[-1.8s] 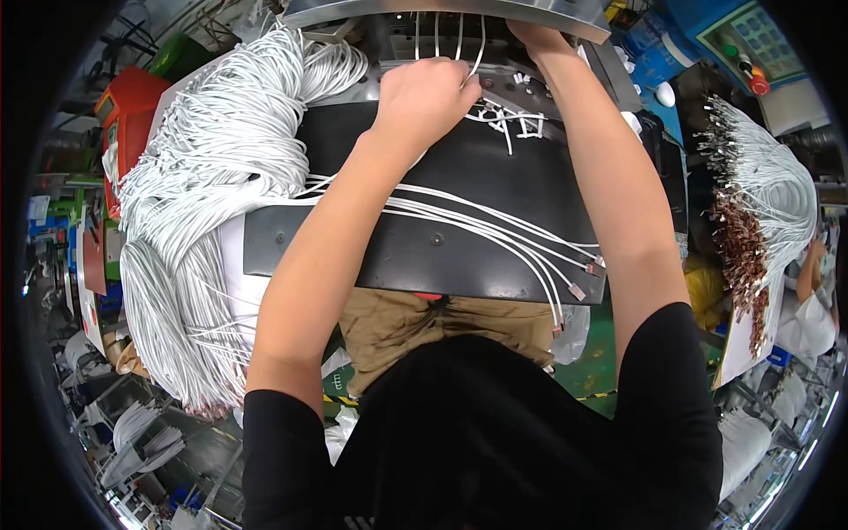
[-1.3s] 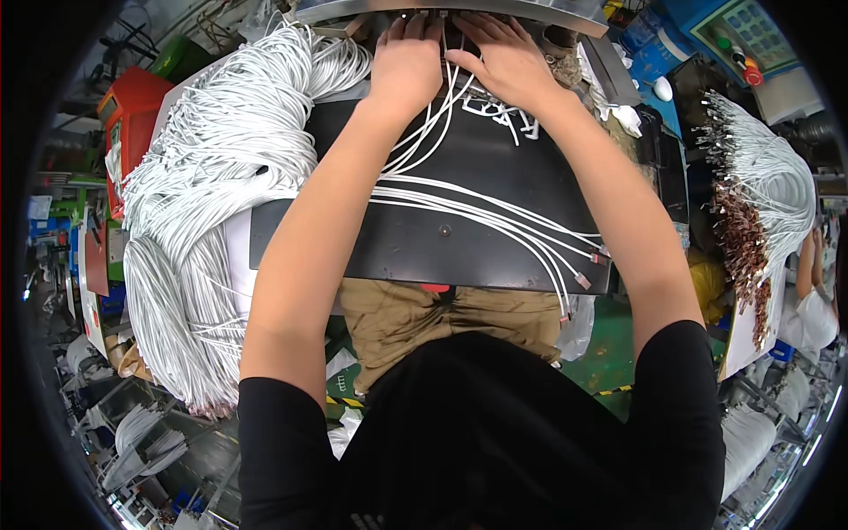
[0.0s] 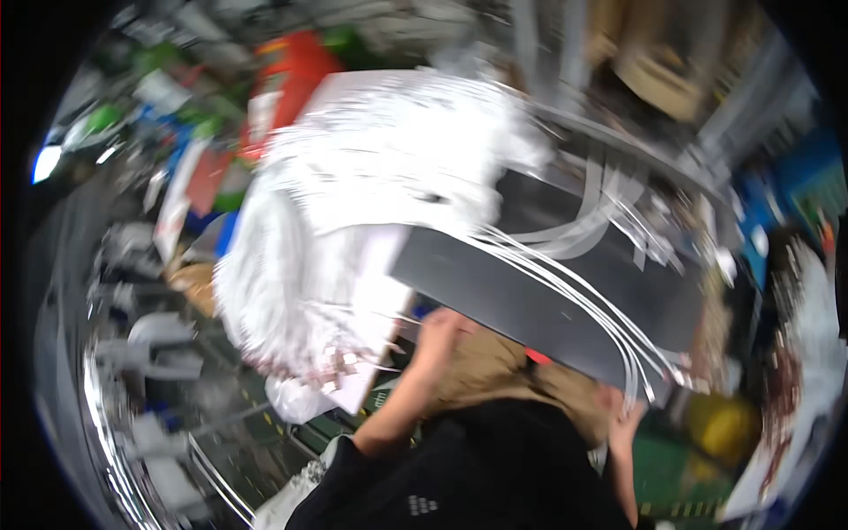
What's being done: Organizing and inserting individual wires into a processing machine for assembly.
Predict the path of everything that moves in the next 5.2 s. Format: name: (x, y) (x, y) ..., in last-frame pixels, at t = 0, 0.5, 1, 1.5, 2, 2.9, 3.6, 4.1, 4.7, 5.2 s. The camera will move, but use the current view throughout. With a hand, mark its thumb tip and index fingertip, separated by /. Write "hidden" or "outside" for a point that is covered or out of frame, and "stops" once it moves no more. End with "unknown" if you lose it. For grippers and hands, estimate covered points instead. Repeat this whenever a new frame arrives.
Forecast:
set of four white cables: (596, 311) (596, 311) (596, 311) (626, 297) (662, 310) (640, 286) (602, 269) (612, 280) (618, 281) (608, 279)
white plastic molding runner: (643, 236) (643, 236) (643, 236) (665, 424) hidden hidden hidden hidden hidden hidden
left hand: (461, 311)/(469, 322) (486, 323)/(496, 332) (618, 378)/(630, 351) (566, 228)/(578, 225) (708, 332)/(706, 324) (636, 300)/(624, 306) (658, 258)/(661, 264) (668, 282)/(661, 283) (670, 288)/(666, 288) (671, 281)/(659, 289)
right hand: (613, 396)/(610, 393) (625, 424)/(618, 418) (691, 296)/(698, 281) (683, 419)/(680, 415) (700, 359)/(727, 331) (717, 304)/(718, 296) (669, 308)/(669, 301) (681, 277)/(683, 256) (686, 267)/(678, 258) (679, 277)/(675, 264)

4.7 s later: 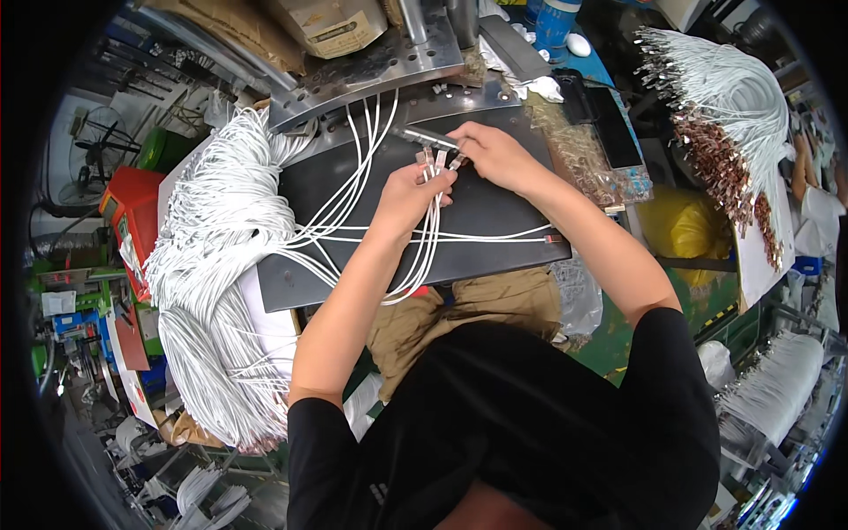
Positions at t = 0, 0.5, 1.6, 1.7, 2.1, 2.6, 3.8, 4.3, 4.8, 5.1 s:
metal connector fixture bar: hidden hidden hidden hidden hidden hidden hidden (381, 115) (394, 149) (394, 149)
metal connector fixture bar: (431, 139) (430, 142) (450, 145) (451, 146) (455, 138) (455, 155) (440, 174) (440, 174) (417, 165) (383, 76)
set of four white cables: (367, 156) (367, 156) (367, 156) (367, 156) (367, 156) (367, 156) (346, 136) (211, 203) hidden hidden
set of four white cables: (435, 199) (422, 206) (442, 216) (442, 215) (437, 214) (445, 224) (450, 231) (450, 231) (428, 200) (400, 126)
white plastic molding runner: hidden hidden hidden hidden hidden hidden hidden (397, 131) (408, 157) (408, 157)
left hand: (452, 175)/(452, 177) (445, 169)/(447, 184) (427, 164)/(438, 184) (432, 166)/(442, 186) (427, 173)/(434, 192) (437, 184)/(431, 207) (359, 133)/(368, 140) (199, 219)/(206, 234) (446, 227)/(435, 227) (424, 163)/(411, 169)
right hand: (460, 142)/(451, 140) (458, 156)/(451, 147) (472, 169)/(471, 153) (473, 168)/(473, 151) (468, 164)/(468, 149) (470, 182)/(469, 158) (382, 39)/(392, 34) (412, 101)/(417, 82) (458, 151)/(450, 139) (409, 60)/(416, 57)

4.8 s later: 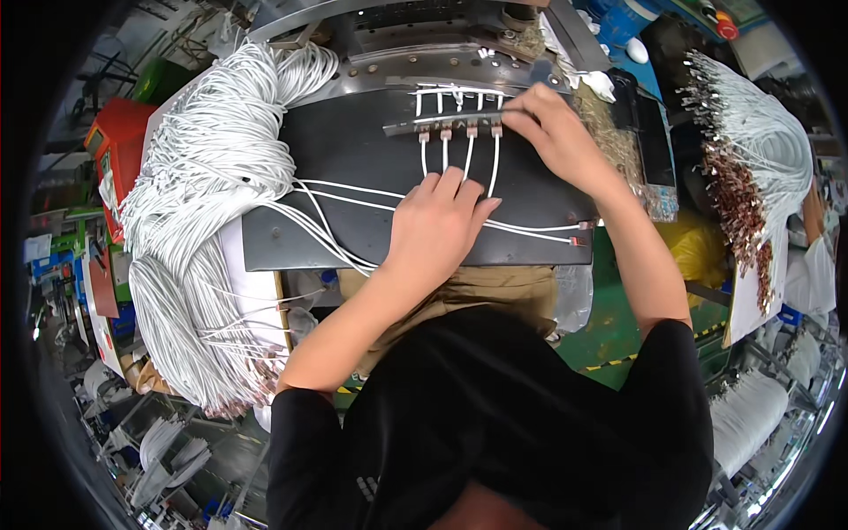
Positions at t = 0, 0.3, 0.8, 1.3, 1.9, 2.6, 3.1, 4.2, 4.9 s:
metal connector fixture bar: (453, 123) (433, 17) hidden hidden hidden hidden (398, 12) hidden hidden
set of four white cables: (457, 166) (444, 76) (417, 34) (422, 79) (422, 80) (431, 79) (413, 97) stops
white plastic molding runner: (458, 101) (458, 101) (458, 101) (458, 101) (458, 101) (458, 101) (458, 101) (458, 101) (522, 185)
left hand: (484, 204)/(471, 201) (472, 123)/(455, 127) (440, 50)/(425, 62) (396, 45)/(388, 20) (400, 38)/(390, 8) (400, 36)/(392, 7) (361, 295)/(375, 312) (325, 277)/(339, 282) (487, 223)/(485, 206)
right hand: (514, 119)/(505, 103) (474, 5)/(481, 5) outside (412, 48)/(423, 13) (414, 40)/(425, 11) (439, 40)/(446, 22) (641, 242)/(630, 252) (524, 283)/(516, 279) (560, 196)/(543, 196)

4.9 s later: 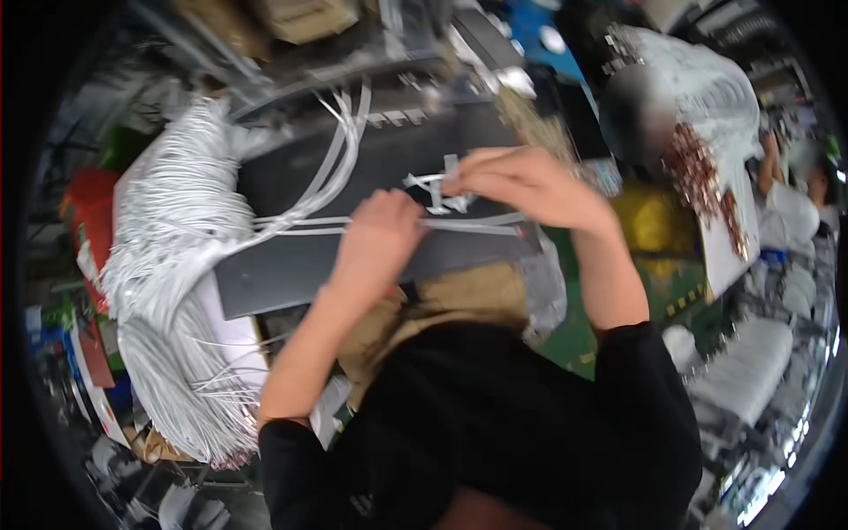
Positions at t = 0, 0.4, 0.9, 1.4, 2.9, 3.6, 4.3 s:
large pile of white cables: (179, 205) (179, 205) (179, 205) (146, 244) (141, 256) (115, 255) (111, 309)
left hand: (419, 233)/(413, 217) (487, 198)/(485, 191) (223, 294)/(185, 293) (218, 273)/(164, 276) (211, 281)/(175, 271) (185, 232)/(163, 231) (172, 330)/(172, 319)
right hand: (472, 190)/(460, 195) (528, 303)/(532, 308) (590, 212)/(575, 209) (180, 256)/(174, 182) (171, 173)/(187, 144) (147, 218)/(157, 181) (163, 305)/(138, 288)

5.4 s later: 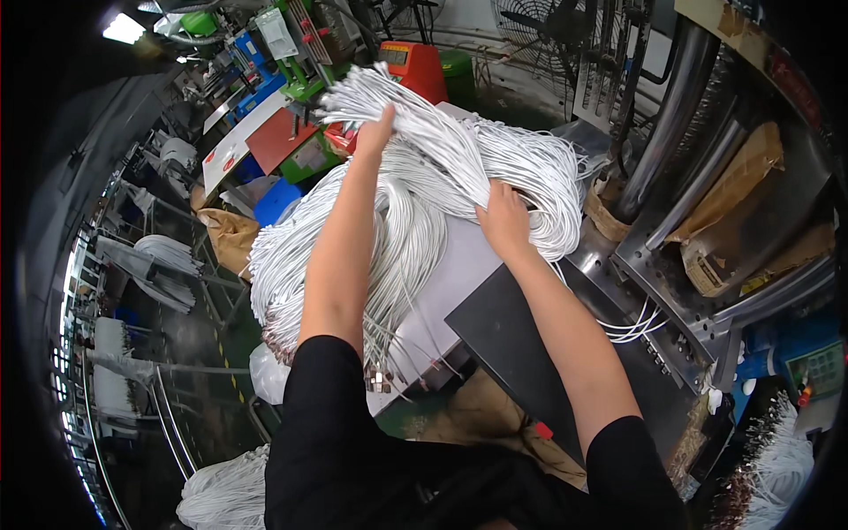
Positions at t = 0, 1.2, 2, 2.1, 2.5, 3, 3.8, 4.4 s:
tied bundle of white cables: (431, 139) (204, 366) (553, 426) (527, 429) hidden (695, 195) (538, 290) (607, 291)
left hand: (381, 105)/(380, 128) (112, 438)/(131, 369) (389, 529)/(567, 424) (357, 473)/(577, 398) unknown
right hand: (477, 211)/(492, 184) (557, 470)/(568, 424) unknown

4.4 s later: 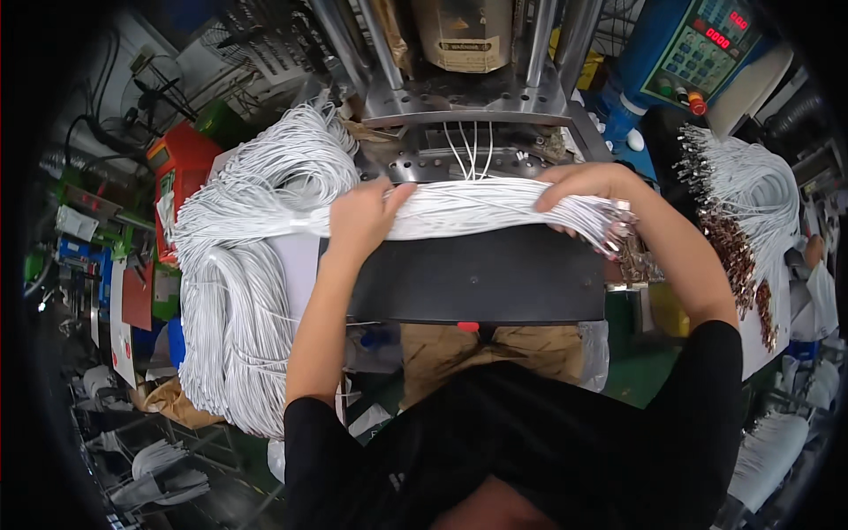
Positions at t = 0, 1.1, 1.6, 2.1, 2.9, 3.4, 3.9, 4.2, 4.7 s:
metal connector fixture bar: (512, 185) (512, 185) (512, 185) (512, 185) (512, 185) (514, 175) (505, 167) (510, 165) (512, 178)
tied bundle of white cables: (404, 212) (416, 236) stops
set of four white cables: hidden (512, 199) (528, 183) (533, 195) (513, 249) (510, 214) (523, 214) (512, 219) (515, 230)
left hand: (410, 192)/(385, 199) (490, 199)/(487, 198) (494, 188)/(489, 179) (499, 186)/(507, 178) (530, 229)/(536, 242) (526, 187)/(529, 194) (545, 197)/(545, 205) (533, 203)/(527, 211) (537, 206)/(533, 211)
right hand: (541, 212)/(525, 209) (531, 214)/(535, 212) (565, 196)/(569, 185) (554, 206)/(559, 186) (508, 200)/(494, 189) (542, 190)/(537, 173) (546, 176)/(534, 176) (546, 186)/(538, 178) (541, 196)/(533, 181)

